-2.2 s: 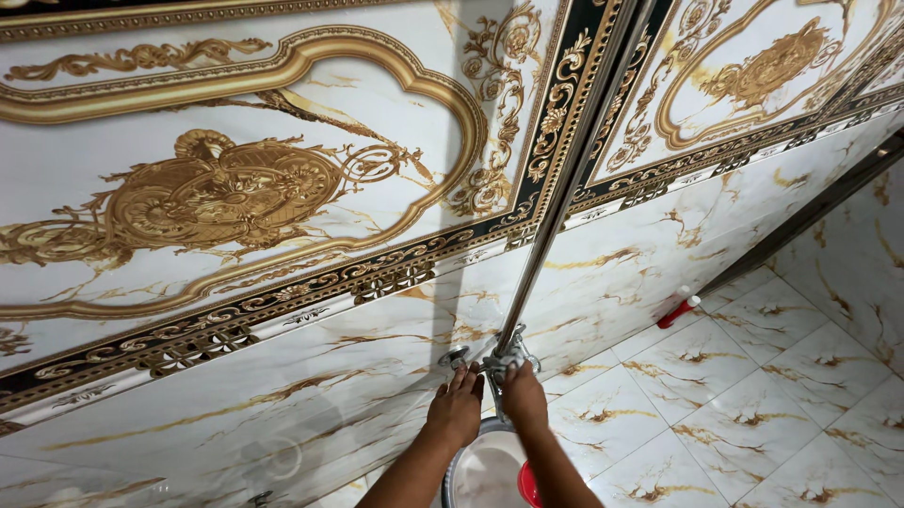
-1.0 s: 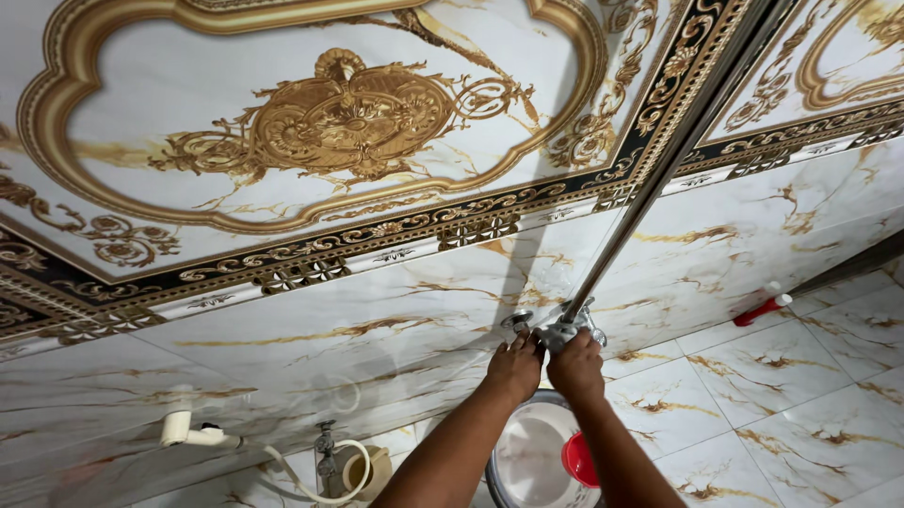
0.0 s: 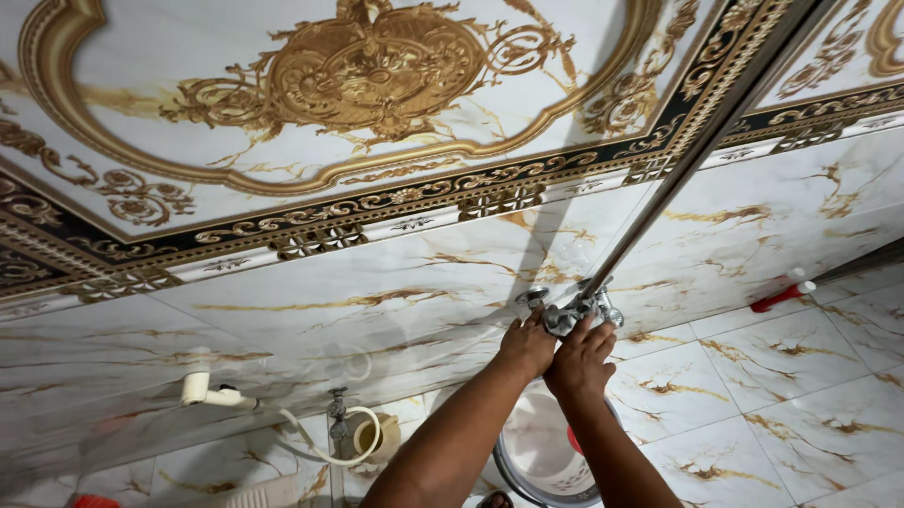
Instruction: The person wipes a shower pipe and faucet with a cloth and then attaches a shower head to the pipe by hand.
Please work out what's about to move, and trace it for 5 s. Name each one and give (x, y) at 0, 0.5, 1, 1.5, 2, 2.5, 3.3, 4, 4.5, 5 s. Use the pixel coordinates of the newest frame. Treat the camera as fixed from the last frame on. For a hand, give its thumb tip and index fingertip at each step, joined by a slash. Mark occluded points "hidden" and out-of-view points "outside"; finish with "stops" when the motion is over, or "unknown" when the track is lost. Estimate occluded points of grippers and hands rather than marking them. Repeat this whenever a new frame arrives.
grey cloth: (578, 319) (571, 314) (572, 320) (566, 322) (561, 308) (568, 308) (559, 303) (561, 314) (564, 318) (563, 304)
left hand: (550, 341)/(557, 323) (549, 342)/(556, 318) (557, 330)/(553, 317) (552, 311)/(549, 304) (569, 319)/(559, 307) (570, 316)/(559, 305) (566, 312)/(556, 295) (560, 325)/(560, 309) (563, 320)/(558, 307) (563, 306)/(557, 298)
right hand: (553, 354)/(597, 314) (566, 349)/(603, 310) (550, 362)/(573, 314) (564, 355)/(586, 310) (568, 357)/(595, 311) (569, 360)/(590, 311) (586, 361)/(582, 316) stops

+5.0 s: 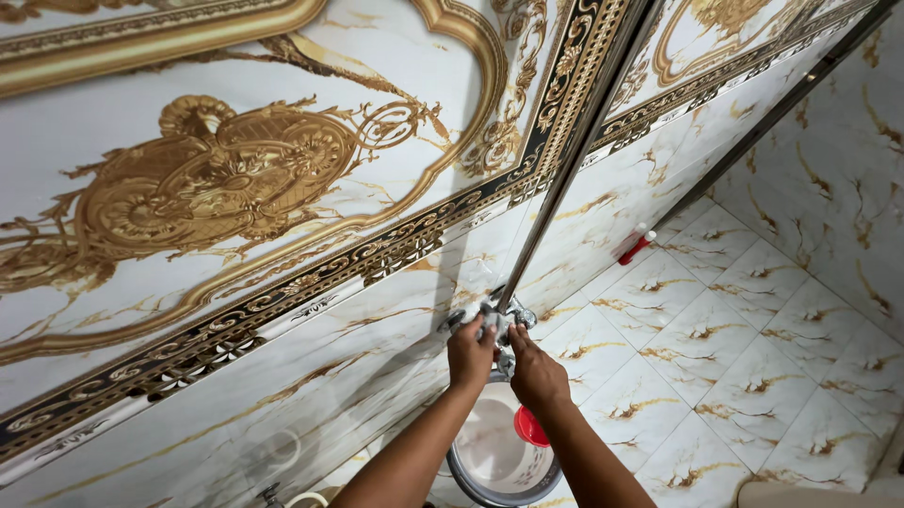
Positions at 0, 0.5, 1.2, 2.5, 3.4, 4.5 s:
grey cloth: (492, 322) (505, 312) (517, 312) (555, 202) (602, 93) outside
left hand: (493, 325)/(485, 317) (509, 312)/(503, 301) (507, 320)/(495, 301) (523, 249)/(520, 236) (590, 211)/(573, 206) outside
right hand: (527, 364)/(513, 326) (525, 365)/(514, 332) (538, 327)/(526, 327) (569, 184)/(587, 177) (600, 98)/(630, 85) outside

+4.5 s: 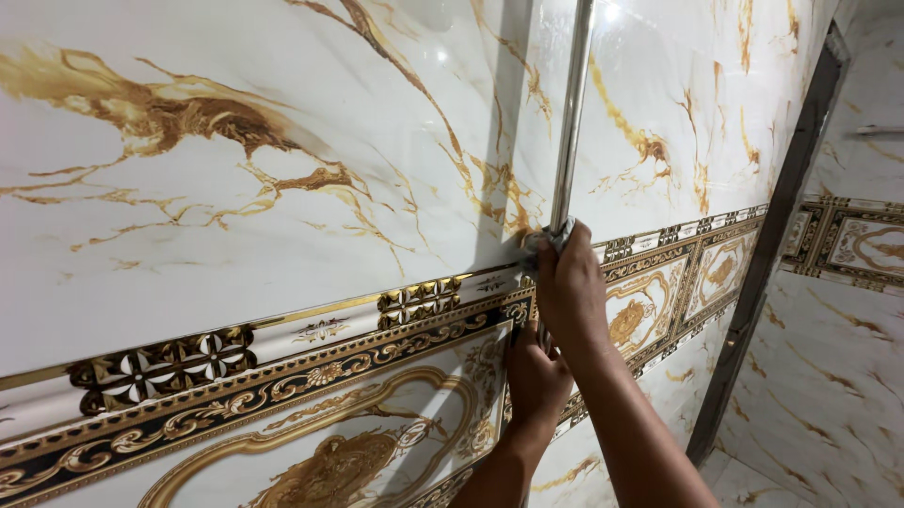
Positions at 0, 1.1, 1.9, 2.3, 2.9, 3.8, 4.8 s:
grey cloth: (544, 246) (573, 181) (566, 151) (562, 223) (609, 89) outside outside
left hand: (573, 332)/(552, 345) (590, 282)/(573, 281) (578, 289)/(560, 292) (572, 291)/(566, 283) (604, 225)/(586, 158) (607, 159)/(601, 149) (600, 171)/(597, 146)
right hand: (543, 239)/(560, 238) (574, 174)/(594, 172) (567, 144)/(591, 143) (562, 228)/(584, 204) (615, 82)/(640, 49) outside (597, 14)/outside

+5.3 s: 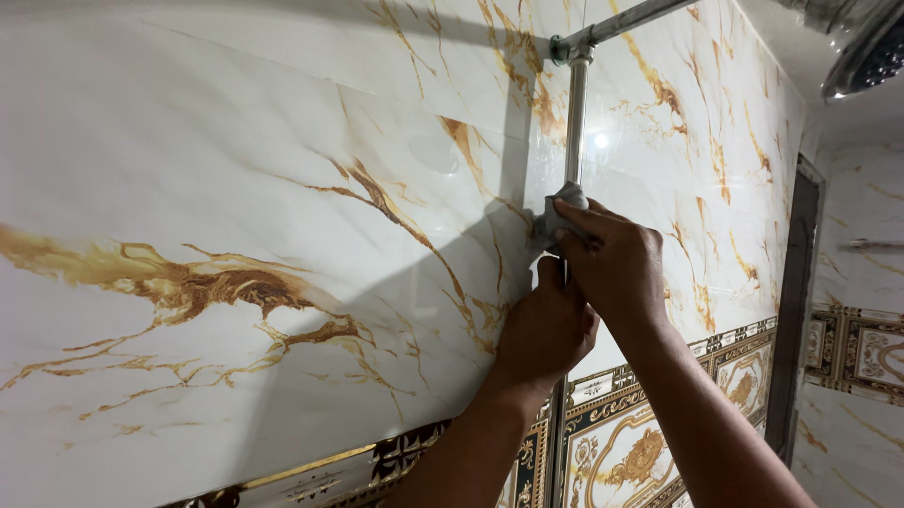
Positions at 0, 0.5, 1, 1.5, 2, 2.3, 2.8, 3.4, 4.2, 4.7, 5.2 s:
grey cloth: (559, 216) (565, 104) (561, 207) (563, 165) (553, 165) (554, 222) (554, 215) (554, 173) (576, 138) (617, 69) outside
left hand: (591, 305)/(584, 265) (589, 302)/(578, 294) (593, 302)/(581, 273) (588, 301)/(577, 285) (585, 303)/(575, 289) (586, 301)/(583, 275) (592, 300)/(581, 278) (583, 303)/(577, 282) (570, 193)/(566, 136) (614, 80)/(604, 60) outside
right hand: (561, 233)/(562, 196) (571, 109)/(568, 75) (568, 222)/(568, 189) (562, 186)/(550, 156) (551, 175)/(544, 158) (554, 216)/(546, 205) (541, 251)/(541, 228) (559, 171)/(550, 156) (574, 159)/(608, 127) (647, 83)/(646, 55) (766, 51)/outside

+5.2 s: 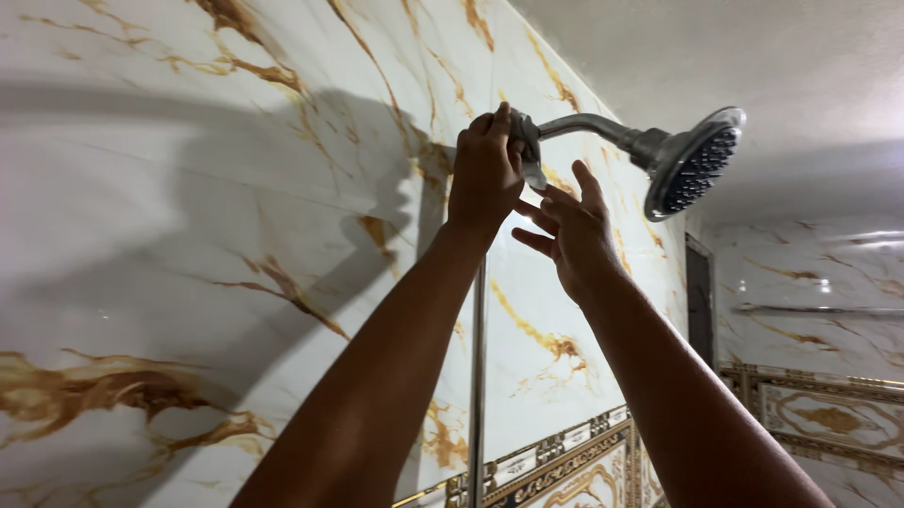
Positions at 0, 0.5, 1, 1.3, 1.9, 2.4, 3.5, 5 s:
grey cloth: (524, 145) (588, 138) (559, 191) (642, 174) (649, 170) (667, 158) (642, 126) (588, 223)
round chrome shower head: (694, 164) (694, 164) (640, 173) (641, 164) (636, 152) (633, 159) (635, 168) (627, 163)
left hand: (512, 142)/(505, 106) (578, 147)/(601, 103) (539, 187)/(562, 151) (611, 193)/(640, 142) (662, 214)/(677, 185) (663, 222)/(667, 199) (616, 138)/(640, 95) (571, 224)/(584, 179)
right hand: (551, 201)/(578, 166) (594, 235)/(611, 208) (668, 203)/(640, 185) (655, 196)/(638, 173) (680, 202)/(670, 162) (728, 180)/(686, 151) (764, 176)/(692, 163) (597, 195)/(683, 99)

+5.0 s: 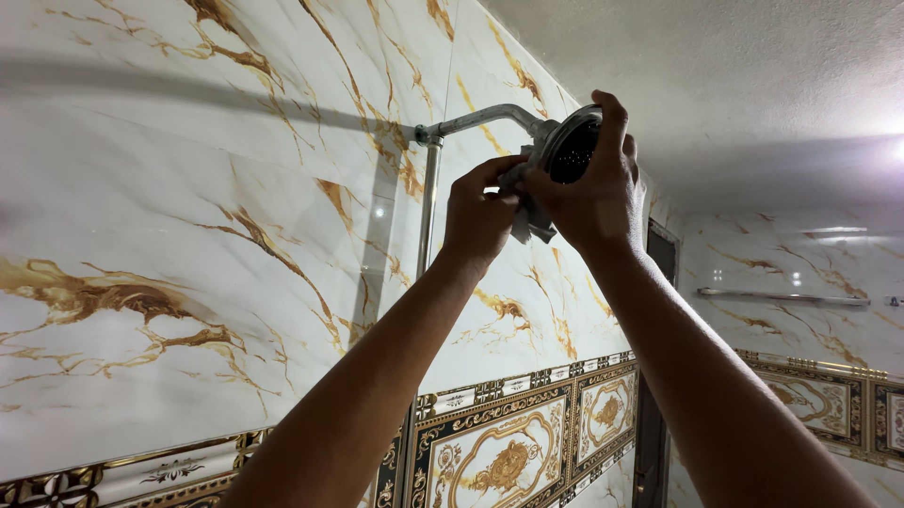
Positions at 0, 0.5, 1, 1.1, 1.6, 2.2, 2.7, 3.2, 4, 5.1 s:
grey cloth: (525, 198) (532, 154) (519, 173) (522, 167) (531, 173) (528, 182) (541, 193) (564, 147) (605, 165) (571, 169)
left hand: (511, 198)/(525, 159) (516, 153)/(523, 128) (506, 161)/(514, 127) (510, 164)/(518, 121) (526, 169)/(536, 124) (516, 178)/(535, 139) (524, 195)/(531, 155) (552, 186)/(565, 143) (555, 195)/(563, 137) (541, 158)/(541, 162)
right hand: (529, 173)/(602, 93) (527, 184)/(583, 95) (533, 137)/(606, 119) (540, 126)/(600, 132) (560, 121)/(571, 142) (551, 127)/(598, 123) (556, 113)/(587, 127) (605, 170)/(563, 169) (610, 158)/(621, 140) (563, 167)/(574, 147)

